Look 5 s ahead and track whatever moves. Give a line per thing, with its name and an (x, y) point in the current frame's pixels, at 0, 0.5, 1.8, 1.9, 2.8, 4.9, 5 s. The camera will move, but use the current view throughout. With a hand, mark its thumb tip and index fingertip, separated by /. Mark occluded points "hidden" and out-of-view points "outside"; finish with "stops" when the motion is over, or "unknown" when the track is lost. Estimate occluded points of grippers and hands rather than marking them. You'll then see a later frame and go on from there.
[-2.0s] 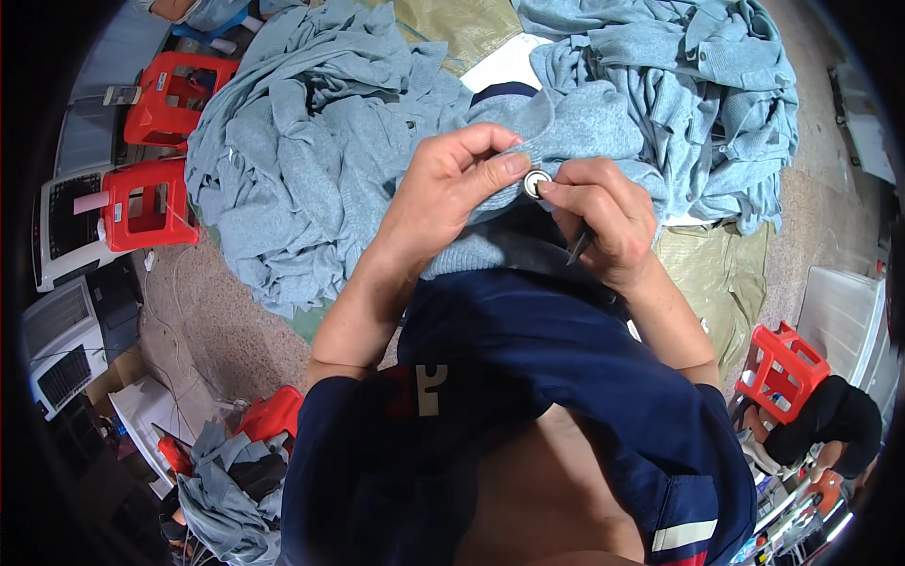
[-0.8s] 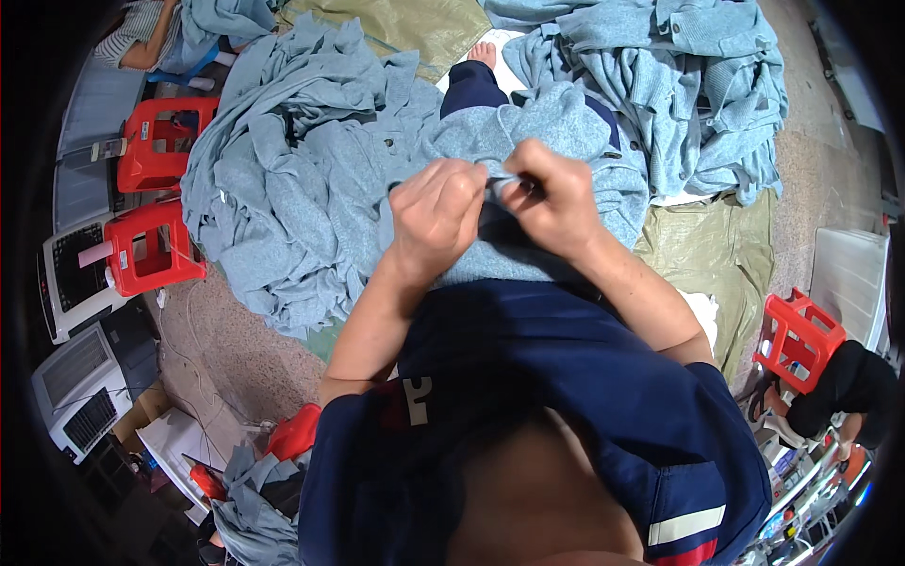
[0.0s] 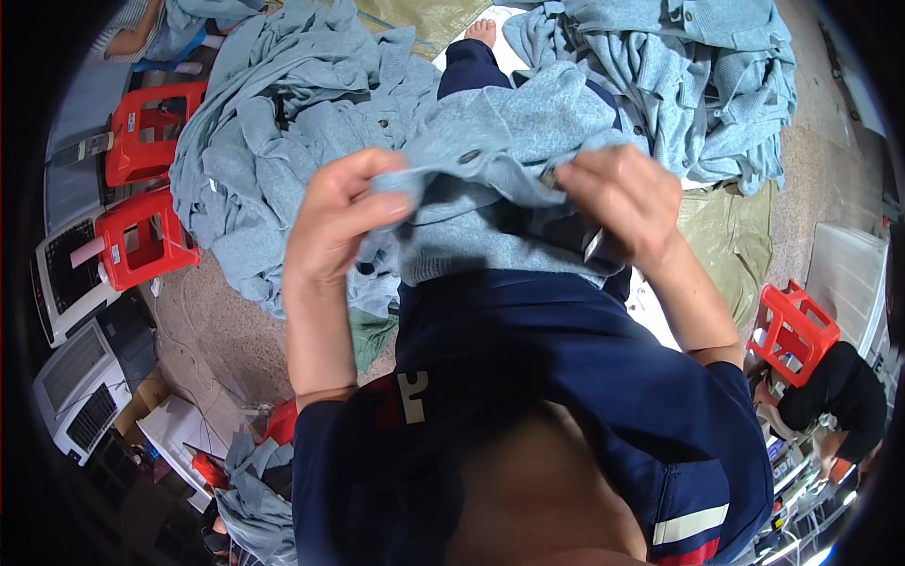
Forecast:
light blue knit cardigan: (509, 170) (523, 151) (514, 140) (515, 140) (494, 174) stops
black thread snips: (591, 243) hidden hidden hidden (529, 164) (557, 156) (569, 158)
left hand: (407, 206)/(404, 194) (507, 241)/(502, 198) (456, 226)/(462, 213) (445, 216)/(454, 208) (334, 211)/(329, 216) (407, 166)/(414, 144) (389, 170)/(396, 146)
right hand: (569, 181)/(569, 170) (523, 234)/(531, 227) (485, 227)/(487, 205) (482, 229)/(484, 203) (537, 173)/(531, 149) (552, 168)/(549, 149) (566, 168)/(560, 148)

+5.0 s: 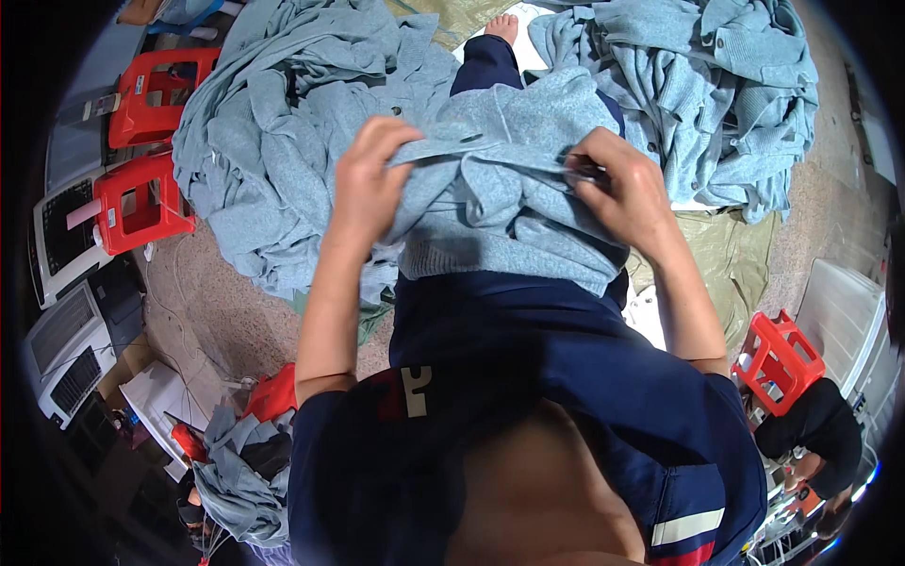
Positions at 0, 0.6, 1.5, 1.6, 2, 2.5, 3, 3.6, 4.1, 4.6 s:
light blue knit cardigan: (509, 177) (514, 151) (515, 141) (516, 141) (506, 134) (505, 130) (530, 148) (495, 134) hidden hidden
black thread snips: (588, 173) (562, 259) (530, 245) (528, 245) (543, 218) (542, 195) (528, 220) (533, 191) hidden hidden
left hand: (405, 160)/(416, 136) (484, 160)/(496, 150) (480, 156)/(486, 163) (479, 165)/(484, 166) (491, 215)/(494, 178) (491, 210)/(471, 183) (472, 215)/(465, 220) (492, 190)/(480, 178) (358, 182)/(339, 177) (400, 142)/(376, 130)
right hand: (584, 182)/(582, 162) (519, 221)/(520, 197) (514, 206)/(511, 193) (520, 202)/(517, 193) (497, 201)/(511, 190) (511, 198)/(513, 188) (518, 213)/(513, 206) (518, 194)/(506, 164) unknown

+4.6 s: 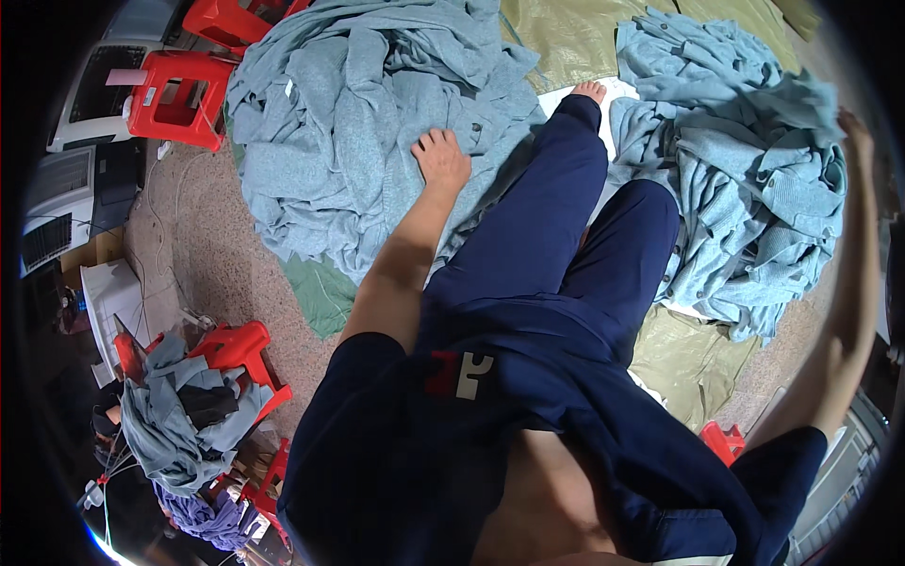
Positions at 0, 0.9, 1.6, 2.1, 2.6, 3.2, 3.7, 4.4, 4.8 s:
light blue knit cardigan: (431, 141) (517, 197) (711, 265) (641, 51) (596, 112) (605, 214) (637, 230) (593, 202) (592, 201)
left hand: (481, 151)/(465, 130) (561, 329)/(581, 308) (851, 417)/(858, 357) unknown

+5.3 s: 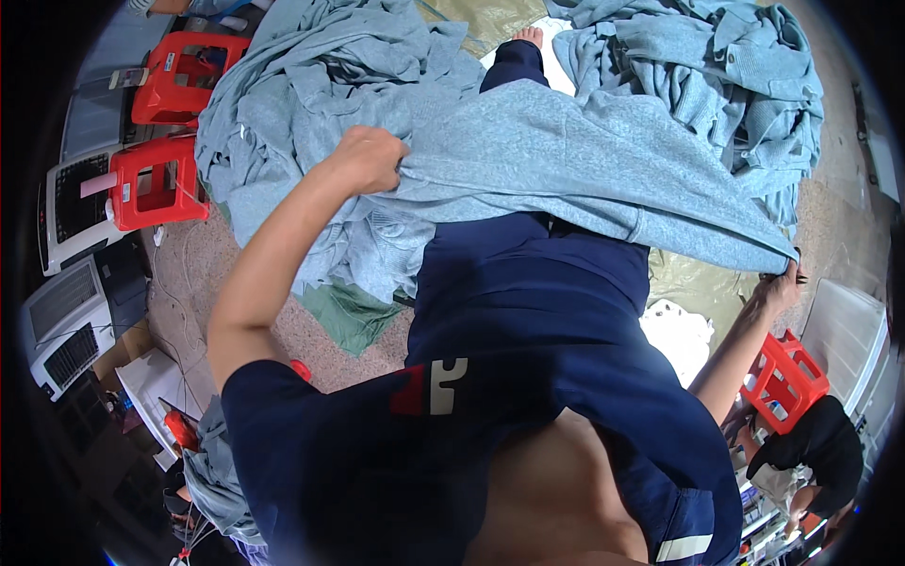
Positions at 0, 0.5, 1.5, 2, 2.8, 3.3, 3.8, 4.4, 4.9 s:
light blue knit cardigan: (559, 163) (555, 137) (542, 154) (519, 143) (537, 133) (533, 116) (531, 112) (524, 129) (544, 133)
black thread snips: (796, 269) (555, 230) (734, 136) (721, 104) (641, 157) (550, 220) (556, 175) (584, 171) (575, 209)
left hand: (387, 168)/(389, 153) (509, 201)/(474, 200) (428, 151)/(426, 154) (338, 153)/(335, 152) (469, 142)/(465, 136) (516, 178)/(509, 153) (510, 180)/(496, 154) (463, 159)/(450, 154) (434, 174)/(437, 168)
right hand: (790, 256)/(793, 250) (560, 222)/(535, 208) (705, 138)/(688, 123) (727, 119)/(717, 110) (616, 151)/(599, 124) (529, 179)/(525, 168) (530, 171)/(530, 152) (587, 176)/(580, 154) (630, 205)/(611, 179)

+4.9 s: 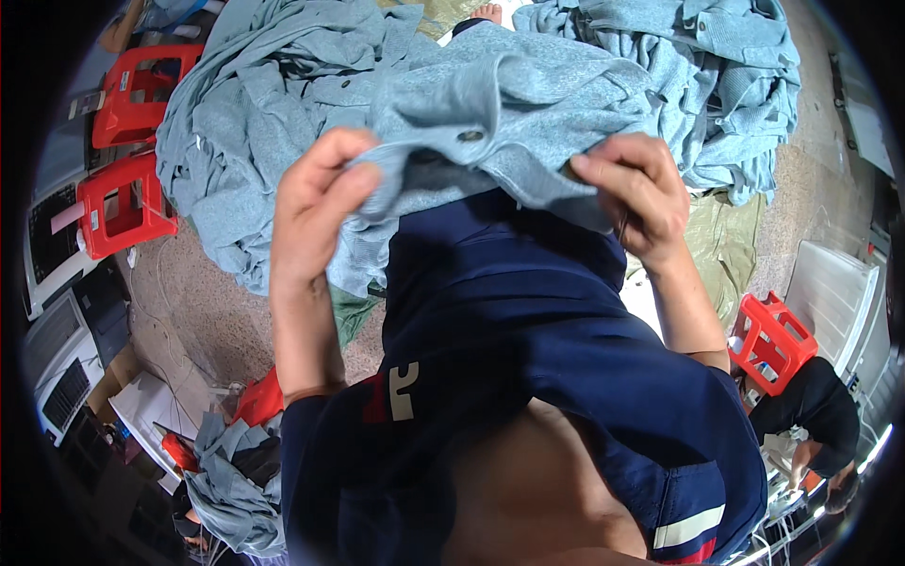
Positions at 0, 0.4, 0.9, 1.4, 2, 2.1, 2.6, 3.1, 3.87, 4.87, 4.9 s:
light blue knit cardigan: (502, 113) (512, 110) (518, 85) (550, 110) (528, 98) (518, 92) (513, 93) (516, 118) (541, 113) (513, 100) (513, 100)
black thread snips: (541, 192) (529, 244) (495, 216) (463, 185) (485, 179) (489, 178) (531, 162) (591, 166) (589, 244) (542, 172) (542, 172)
left hand: (385, 170)/(389, 162) (477, 146)/(485, 139) (453, 125)/(462, 117) (456, 167)/(454, 132) (464, 171)/(450, 134) (459, 168)/(443, 143) (471, 180)/(457, 161) (375, 172)/(379, 157) (494, 155)/(501, 142) (473, 183)/(470, 173) (471, 181)/(471, 172)
right hand: (601, 184)/(579, 158) (509, 199)/(503, 181) (490, 189)/(472, 171) (477, 165)/(467, 163) (495, 164)/(484, 150) (495, 158)/(486, 146) (497, 161)/(506, 145) (584, 171)/(578, 147) (552, 198)/(553, 181) (500, 173)/(518, 155) (499, 176)/(517, 159)

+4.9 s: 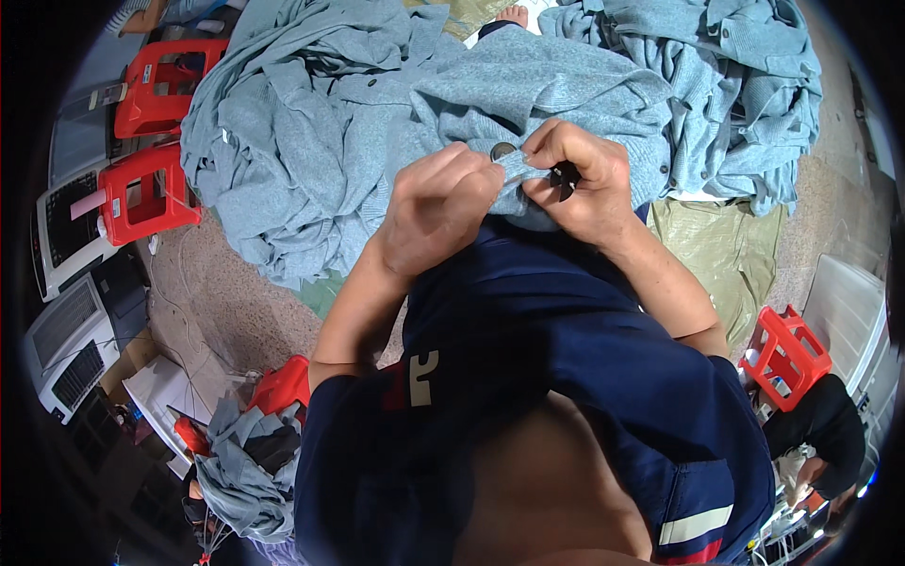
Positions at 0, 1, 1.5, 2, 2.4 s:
light blue knit cardigan: (537, 106) (561, 115) (536, 112) (536, 88) (555, 103)
black thread snips: (564, 178) (602, 259) (544, 210) (553, 164) (526, 168)
left hand: (495, 185)/(495, 176) (525, 161)/(526, 151) (512, 180)/(498, 159) (504, 189)/(500, 162) (480, 170)/(481, 160)
right hand: (523, 181)/(540, 165) (582, 200)/(596, 195) (524, 188)/(528, 172) (531, 176)/(540, 156) (510, 173)/(524, 159)

